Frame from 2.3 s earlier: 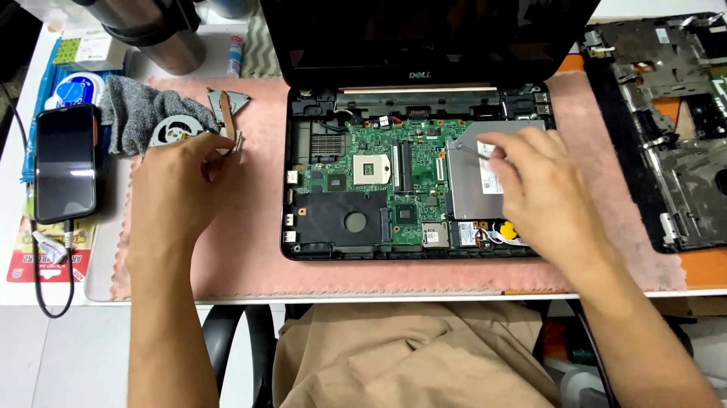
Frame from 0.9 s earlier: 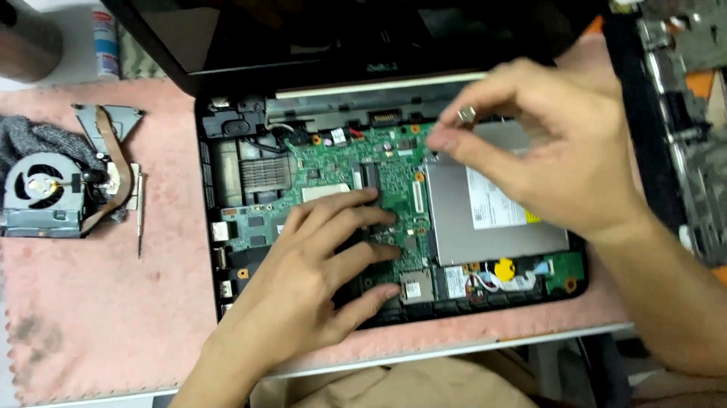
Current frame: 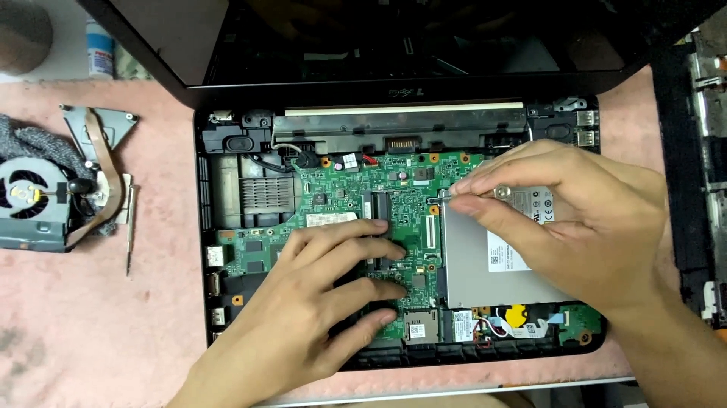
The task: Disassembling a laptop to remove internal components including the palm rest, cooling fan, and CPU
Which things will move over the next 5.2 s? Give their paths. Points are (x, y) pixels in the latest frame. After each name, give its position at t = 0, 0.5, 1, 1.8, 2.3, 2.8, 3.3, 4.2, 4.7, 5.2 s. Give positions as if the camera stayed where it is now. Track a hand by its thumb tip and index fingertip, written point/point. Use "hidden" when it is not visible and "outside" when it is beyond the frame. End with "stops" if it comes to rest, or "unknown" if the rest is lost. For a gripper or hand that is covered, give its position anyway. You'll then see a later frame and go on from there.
silver precision screwdriver with dark tip: (483, 194) (473, 200) (461, 208) (462, 201) (469, 197) (465, 202) (484, 217) (526, 206) (573, 156) (531, 164)
left hand: (396, 314)/(398, 301) (397, 319)/(400, 304) (397, 325)/(400, 309) (398, 329)/(399, 313) (398, 330)/(399, 315) (405, 330)/(413, 300) (440, 239)/(440, 210) (444, 225)/(444, 210) (441, 205)/(437, 211) (428, 197)/(425, 199)
right hand: (446, 204)/(479, 183) (458, 194)/(445, 190) (435, 217)/(447, 189) (463, 202)/(439, 174) (448, 191)/(452, 170) (462, 205)/(446, 166) (480, 214)/(475, 191) (518, 202)/(529, 164) (569, 147)/(606, 90) (532, 147)/(543, 117)

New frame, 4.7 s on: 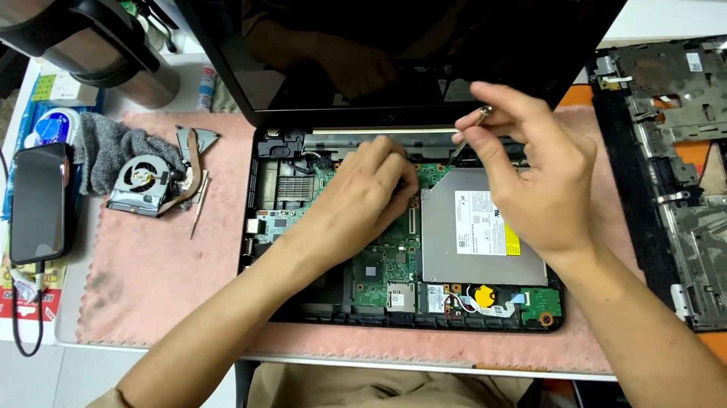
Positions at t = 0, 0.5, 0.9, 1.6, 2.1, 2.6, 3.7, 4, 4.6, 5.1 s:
silver precision screwdriver with dark tip: (470, 130) (453, 141) (447, 140) (434, 149) (437, 146) (385, 156) (379, 156) (382, 154) (466, 139) (464, 129)
left hand: (410, 185)/(404, 186) (398, 175)/(394, 174) (373, 148)/(374, 156) (354, 130)/(372, 132) (357, 127)/(365, 146) (362, 137)/(371, 150) (365, 159)/(361, 147) (366, 154)/(359, 144) (367, 139)/(387, 135) (342, 141)/(370, 121)
right hand: (469, 126)/(476, 88) (453, 131)/(452, 110) (438, 138)/(443, 116) (437, 132)/(441, 125) (426, 149)/(423, 124) (418, 149)/(420, 141) (417, 166)/(412, 157) (415, 166)/(413, 153) (438, 146)/(438, 130) (444, 135)/(447, 122)

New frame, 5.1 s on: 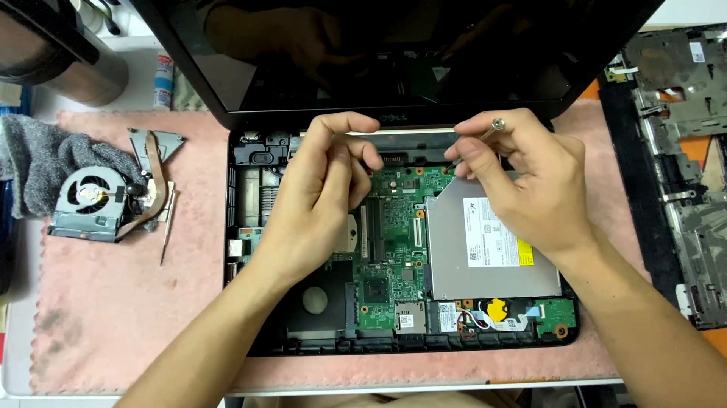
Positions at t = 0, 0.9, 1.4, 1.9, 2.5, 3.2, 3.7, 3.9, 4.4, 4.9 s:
silver precision screwdriver with dark tip: (483, 138) (472, 143) (480, 145) (469, 167) (486, 170) (492, 163) (511, 152) (517, 142) (511, 143) (514, 147)
left hand: (340, 154)/(374, 130) (382, 177)/(392, 177) (395, 184)/(397, 184) (428, 186)/(434, 176) (448, 177)/(450, 169) (442, 179)/(448, 175) (435, 180)/(440, 175) (437, 178)/(438, 175) (442, 172)/(427, 187) (416, 167)/(426, 177)
right hand: (459, 145)/(462, 130) (467, 149)/(463, 115) (466, 144)/(484, 114) (466, 152)/(475, 139) (473, 158)/(475, 140) (483, 157)/(476, 127) (523, 132)/(514, 99) (523, 130)/(517, 99) (518, 130)/(515, 103) (530, 127)/(527, 99)

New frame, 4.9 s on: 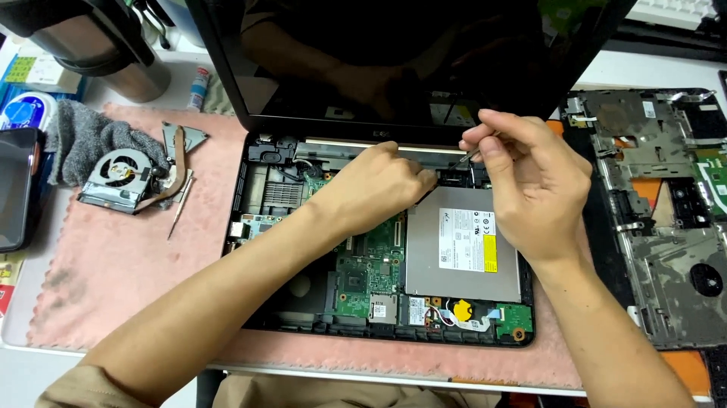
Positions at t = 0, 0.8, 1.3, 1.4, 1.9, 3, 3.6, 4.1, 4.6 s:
silver precision screwdriver with dark tip: (473, 152) (450, 166) (449, 164) (452, 163) (445, 160) (451, 157) (458, 155) (465, 149) (458, 150)
left hand: (403, 178)/(411, 186) (412, 192)/(424, 182) (410, 194)/(425, 183) (408, 195)/(425, 184) (409, 197)/(426, 185) (407, 192)/(427, 185) (428, 191)/(420, 188) (344, 178)/(344, 175) (286, 202)/(303, 154)
right hand: (485, 137)/(482, 115) (440, 164)/(451, 144) (440, 163)/(451, 147) (442, 161)/(453, 144) (442, 160)/(438, 138) (445, 159)/(442, 135) (452, 157)/(460, 134) (465, 147)/(475, 126) (455, 150)/(466, 125)

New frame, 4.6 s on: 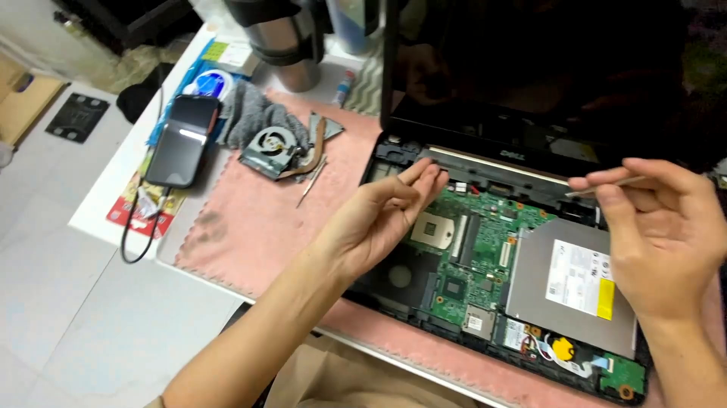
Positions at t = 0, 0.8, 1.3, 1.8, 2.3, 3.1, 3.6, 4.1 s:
silver precision screwdriver with dark tip: (608, 186) (632, 185) hidden hidden hidden outside outside outside
black Dell laptop: (505, 186) (505, 186) (505, 186) (505, 184) (519, 180) (505, 209) (469, 254) (482, 226)
left hand: (413, 200)/(429, 161) (334, 166)/(352, 147) (324, 177)/(359, 151) (352, 194)/(375, 163) (308, 111)/(326, 104) (457, 27)/(477, 46) (479, 52)/(501, 66) (470, 17)/(491, 17)
right hand: (602, 185)/(626, 163) (640, 178)/(664, 144) unknown

